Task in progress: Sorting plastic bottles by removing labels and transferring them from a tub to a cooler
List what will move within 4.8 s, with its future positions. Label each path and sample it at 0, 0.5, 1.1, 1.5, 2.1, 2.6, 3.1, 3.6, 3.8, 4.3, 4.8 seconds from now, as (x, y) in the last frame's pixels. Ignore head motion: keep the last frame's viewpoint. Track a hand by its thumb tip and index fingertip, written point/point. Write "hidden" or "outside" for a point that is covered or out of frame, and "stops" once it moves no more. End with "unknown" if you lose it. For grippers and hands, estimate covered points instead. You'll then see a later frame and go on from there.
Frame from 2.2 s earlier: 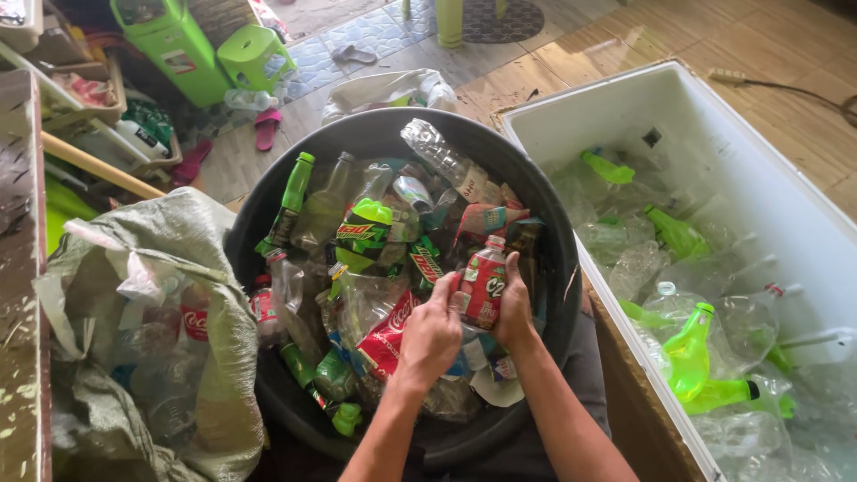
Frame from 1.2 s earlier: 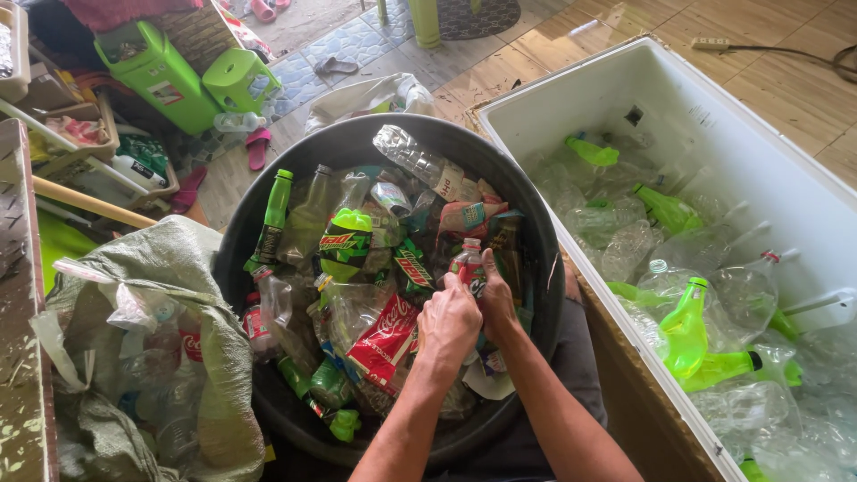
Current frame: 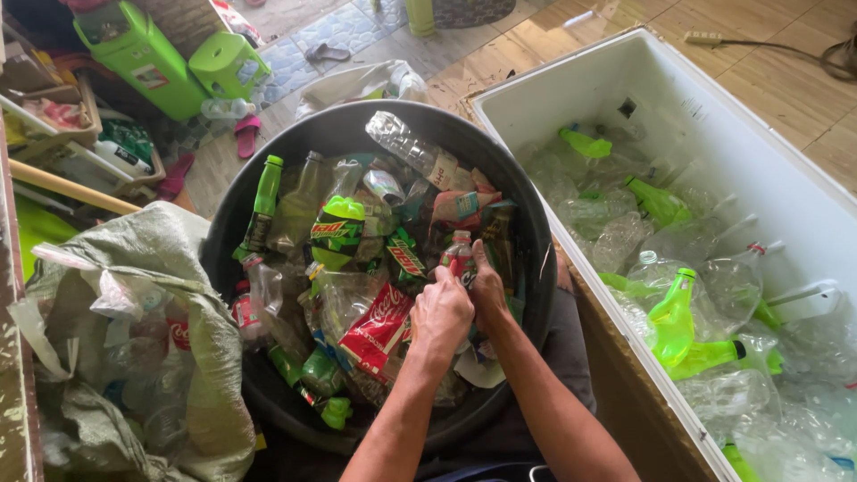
small red utility knife: hidden (452, 269) hidden hidden hidden (446, 314) (444, 319) (439, 325) (438, 330) (431, 345) (422, 344)
left hand: (456, 281)/(448, 285) (454, 282)/(448, 286) (454, 288)/(449, 293) (451, 297)/(448, 300) (449, 309)/(446, 314) (449, 329)/(444, 332) (443, 336)/(439, 339) (442, 342)/(438, 344) (439, 342)/(432, 350) (430, 364)/(423, 363) (426, 358)/(416, 354)
right hand: (480, 236)/(461, 262) (479, 235)/(460, 262) (477, 233)/(460, 261) (476, 234)/(460, 263) (477, 230)/(459, 260) (485, 230)/(461, 254) (482, 233)/(455, 253) (483, 235)/(457, 254) (483, 238)/(453, 252) (493, 237)/(460, 249) (446, 263)/(452, 246)

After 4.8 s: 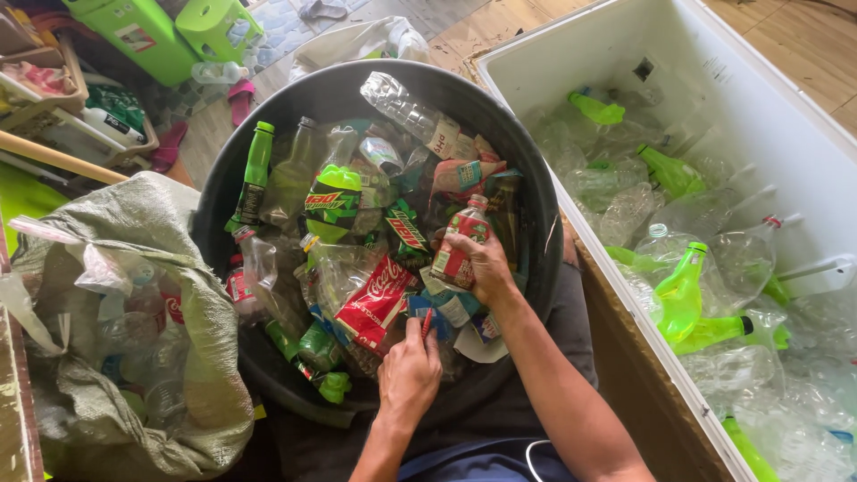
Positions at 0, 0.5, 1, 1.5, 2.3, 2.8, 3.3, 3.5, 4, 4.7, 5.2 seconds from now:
small red utility knife: (427, 323) (430, 305) (434, 290) hidden hidden hidden (443, 303) (443, 304) (437, 313) stops
left hand: (431, 336)/(421, 333) (434, 320)/(422, 301) (432, 303)/(435, 290) (449, 265)/(450, 273) (448, 276)/(443, 279) (445, 290)/(444, 296) (444, 316)/(439, 322) (441, 318)/(438, 323) (437, 328)/(433, 334) (432, 330)/(424, 330) (434, 325)/(422, 307)
right hand: (451, 241)/(457, 223) (457, 241)/(449, 225) (477, 225)/(444, 227) (488, 206)/(443, 230) (474, 204)/(448, 242) (474, 205)/(447, 242) (478, 213)/(449, 235) (476, 214)/(444, 238) (472, 213)/(446, 237) (444, 245)/(452, 227) (458, 262)/(446, 226)

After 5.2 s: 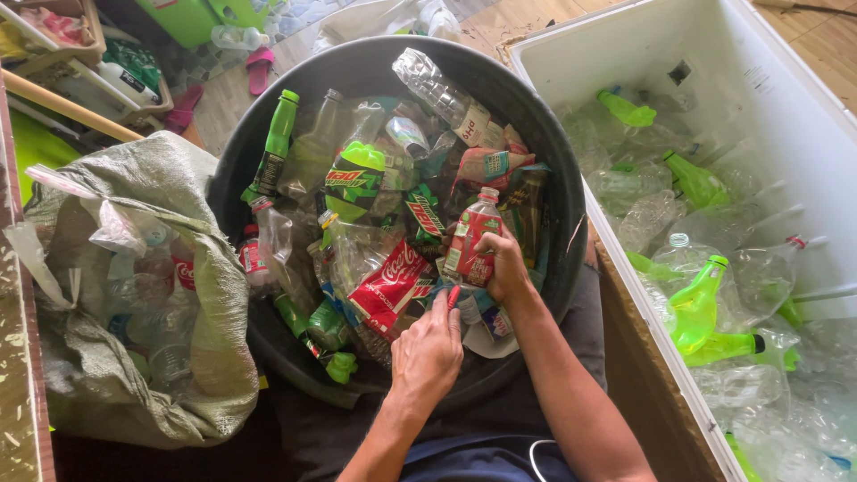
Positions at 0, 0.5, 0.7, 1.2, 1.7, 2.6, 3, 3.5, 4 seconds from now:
small clear C2 bottle with red label: (474, 240) (476, 241) (475, 240) (481, 229) (473, 228) (456, 234) (451, 243) stops
small red utility knife: (453, 297) (458, 290) (457, 292) (440, 310) (445, 295) (433, 251) (431, 253) (433, 259) (430, 264)
left hand: (454, 313)/(442, 294) (458, 303)/(455, 298) (457, 304)/(453, 307) (441, 329)/(432, 327) (450, 313)/(435, 282) (447, 263)/(431, 243) (435, 267)/(429, 262) (440, 262)/(430, 252) (438, 263)/(427, 250)
right hand: (481, 251)/(472, 213) (480, 250)/(474, 211) (479, 250)/(477, 210) (486, 238)/(479, 208) (467, 233)/(478, 211) (445, 246)/(469, 218) (459, 237)/(465, 221) (471, 232)/(468, 230) (477, 228)/(466, 232)

